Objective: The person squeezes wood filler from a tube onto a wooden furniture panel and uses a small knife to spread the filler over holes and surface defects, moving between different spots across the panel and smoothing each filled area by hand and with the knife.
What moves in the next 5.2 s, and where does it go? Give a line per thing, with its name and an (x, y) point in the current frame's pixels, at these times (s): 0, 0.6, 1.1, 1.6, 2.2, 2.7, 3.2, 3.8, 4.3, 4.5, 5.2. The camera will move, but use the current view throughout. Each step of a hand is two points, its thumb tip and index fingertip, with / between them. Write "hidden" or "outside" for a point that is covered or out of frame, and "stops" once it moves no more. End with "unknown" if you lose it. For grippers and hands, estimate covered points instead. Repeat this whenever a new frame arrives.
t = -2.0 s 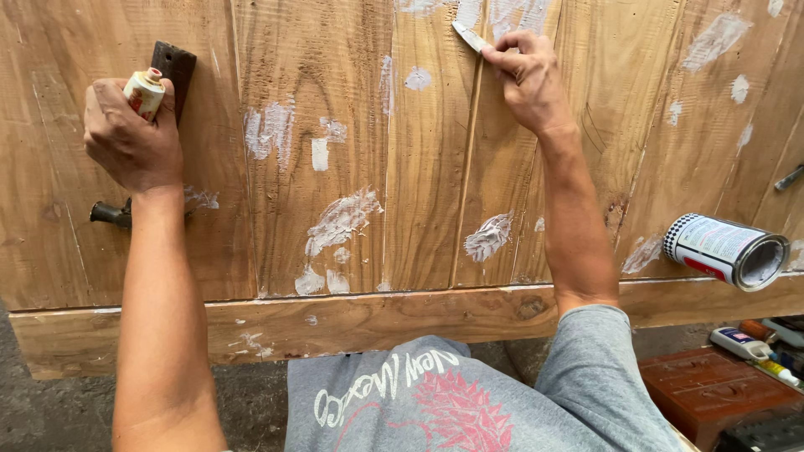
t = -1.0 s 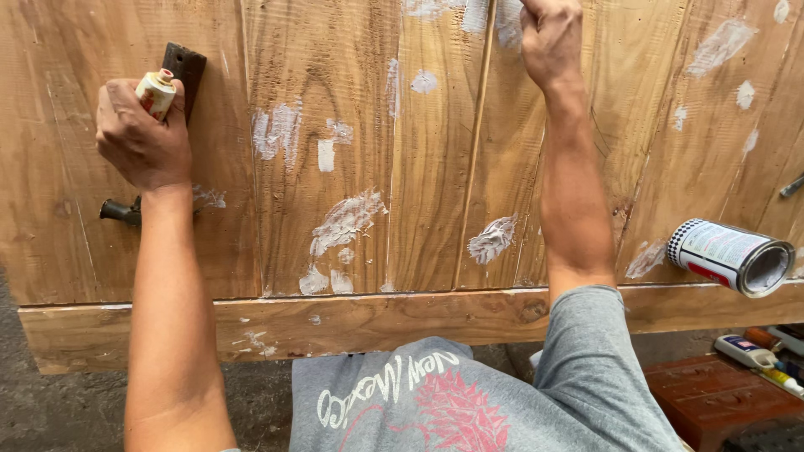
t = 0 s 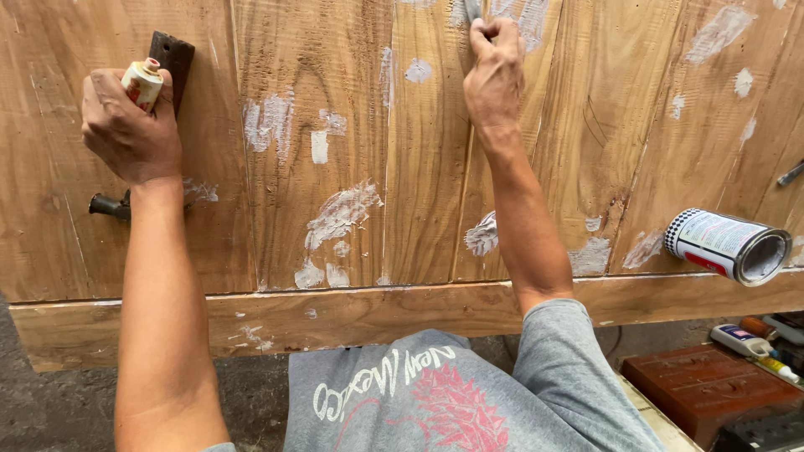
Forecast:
small dark-handled knife: (475, 15) (444, 19) (463, 7) (476, 16) (470, 20) (455, 20) (439, 55) (476, 42) (461, 49) (469, 30) (474, 50)
right hand: (482, 45)/(477, 21) (455, 48)/(450, 19) (480, 27)/(463, 1) (479, 49)/(477, 25) (468, 48)/(471, 23) (466, 51)/(455, 27) (460, 80)/(450, 58) (477, 73)/(478, 52) (474, 75)/(466, 48) (477, 60)/(469, 34) (486, 82)/(480, 59)

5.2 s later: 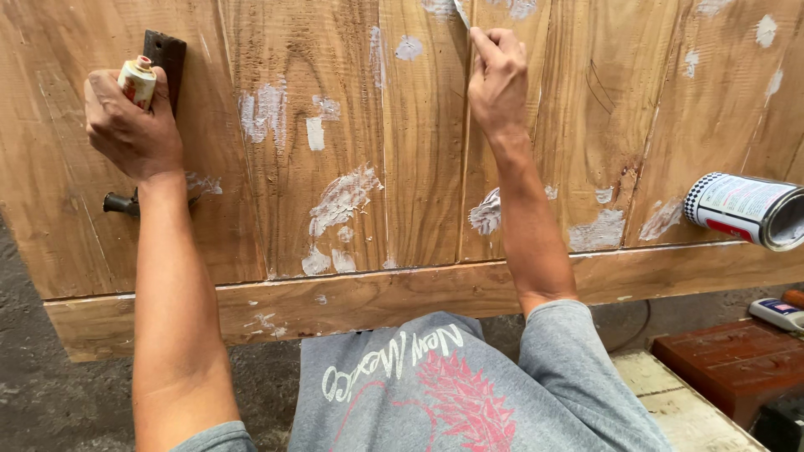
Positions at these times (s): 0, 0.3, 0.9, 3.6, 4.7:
small cream filler tube: (137, 82) (138, 80) (140, 77) (124, 65) (165, 83)
small dark-handled knife: (467, 24) (471, 28) (468, 25) (557, 169) outside
left hand: (160, 78)/(125, 92) (160, 77)/(126, 89) (163, 72)/(127, 86) (149, 64)/(72, 49) (181, 68)/(150, 83)
right hand: (482, 56)/(474, 33) (479, 64)/(475, 40) (473, 63)/(467, 39) (551, 186)/(553, 176) outside

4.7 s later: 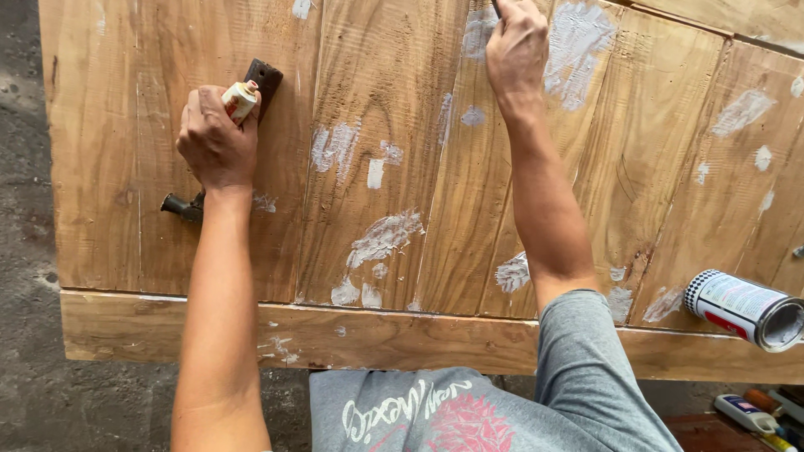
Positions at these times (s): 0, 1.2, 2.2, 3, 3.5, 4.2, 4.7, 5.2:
small cream filler tube: (239, 102) (239, 105) (240, 105) (240, 104) (241, 103) (240, 99) (207, 87) (199, 82)
small dark-handled knife: (496, 8) (493, 34) (509, 12) (503, 24) (499, 32) (547, 122) (554, 276) (544, 282)
left hand: (257, 92)/(225, 100) (259, 97)/(227, 104) (260, 95)/(228, 102) (259, 96)/(225, 102) (262, 96)/(227, 103) (257, 90)/(226, 98) (232, 94)/(192, 91) (227, 87)/(185, 86)
right hand: (506, 13)/outside (519, 44)/(500, 38) (529, 8)/(512, 15) (532, 23)/(518, 21) (525, 40)/(506, 34) (562, 135)/(556, 121) (559, 286)/(562, 269) (547, 298)/(548, 283)

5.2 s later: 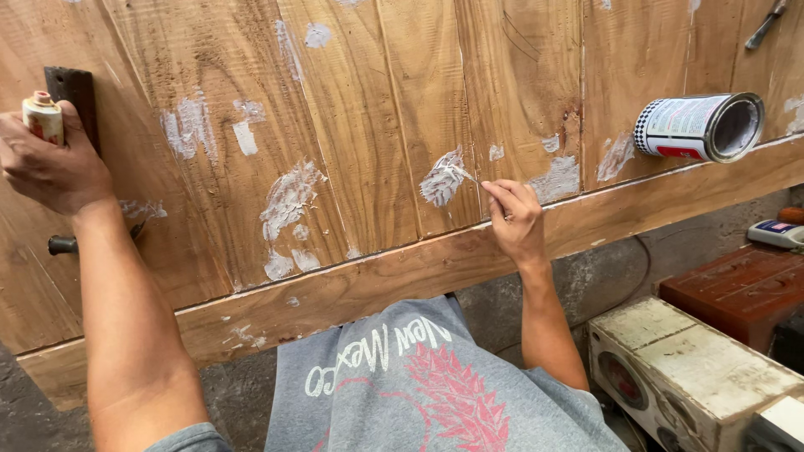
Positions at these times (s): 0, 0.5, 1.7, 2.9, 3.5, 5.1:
small cream filler tube: (43, 119) (44, 121) (91, 120) stops
small dark-handled knife: (484, 185) (480, 190) outside outside outside hidden
left hand: (73, 113)/(34, 128) (72, 114)/(35, 119) (102, 103)/(76, 124) (102, 106)/(81, 130) (103, 104)/(77, 125) (106, 111)/(78, 134)
right hand: (493, 199)/(486, 183) (491, 204)/(482, 190) outside outside outside outside

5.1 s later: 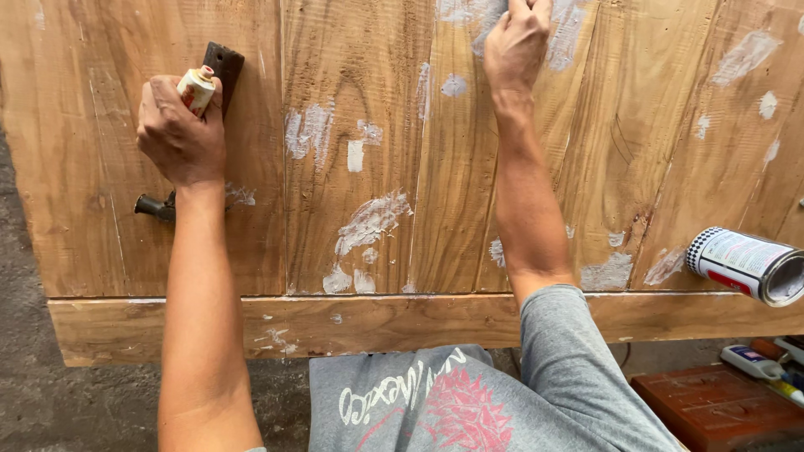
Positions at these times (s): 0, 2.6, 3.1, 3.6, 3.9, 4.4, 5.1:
small cream filler tube: (196, 90) (199, 87) (197, 89) (198, 88) (200, 87) (199, 86) (188, 76)
small dark-handled knife: hidden (487, 4) hidden hidden hidden hidden (505, 178)
left hand: (217, 82)/(181, 95) (220, 79)/(184, 91) (220, 80)/(183, 90) (221, 76)/(183, 89) (219, 77)/(183, 90) (219, 74)/(184, 85) (211, 65)/(173, 75)

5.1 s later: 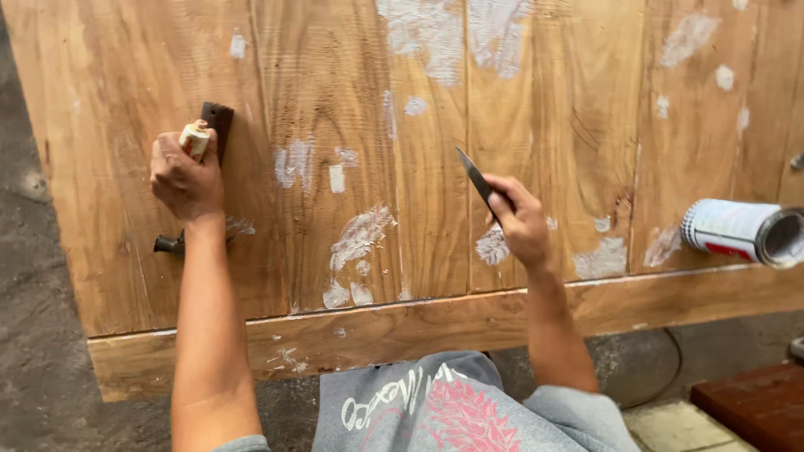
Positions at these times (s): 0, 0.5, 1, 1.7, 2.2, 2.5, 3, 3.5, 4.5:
small cream filler tube: (195, 139) (184, 119) (93, 289) (226, 425) outside outside (294, 450) (275, 341) (259, 377)
small dark-handled knife: (481, 186) (536, 263) (548, 244) (457, 9) (448, 15) (430, 21) (506, 85) (564, 289) (536, 242)
left hand: (212, 128)/(183, 141) (207, 94)/(170, 110) (104, 263)/(87, 265) (288, 422)/(284, 426) (328, 439)/(324, 444) (324, 427)/(321, 434) (312, 408)/(307, 418) (298, 331)/(281, 326) (282, 365)/(275, 376)
right hand: (492, 195)/(484, 178) (538, 277)/(540, 261) (549, 259)/(549, 241) (463, 14)/outside (460, 23)/(450, 17) (452, 24)/(430, 12) (519, 108)/(513, 90) (565, 307)/(569, 290) (534, 254)/(536, 240)

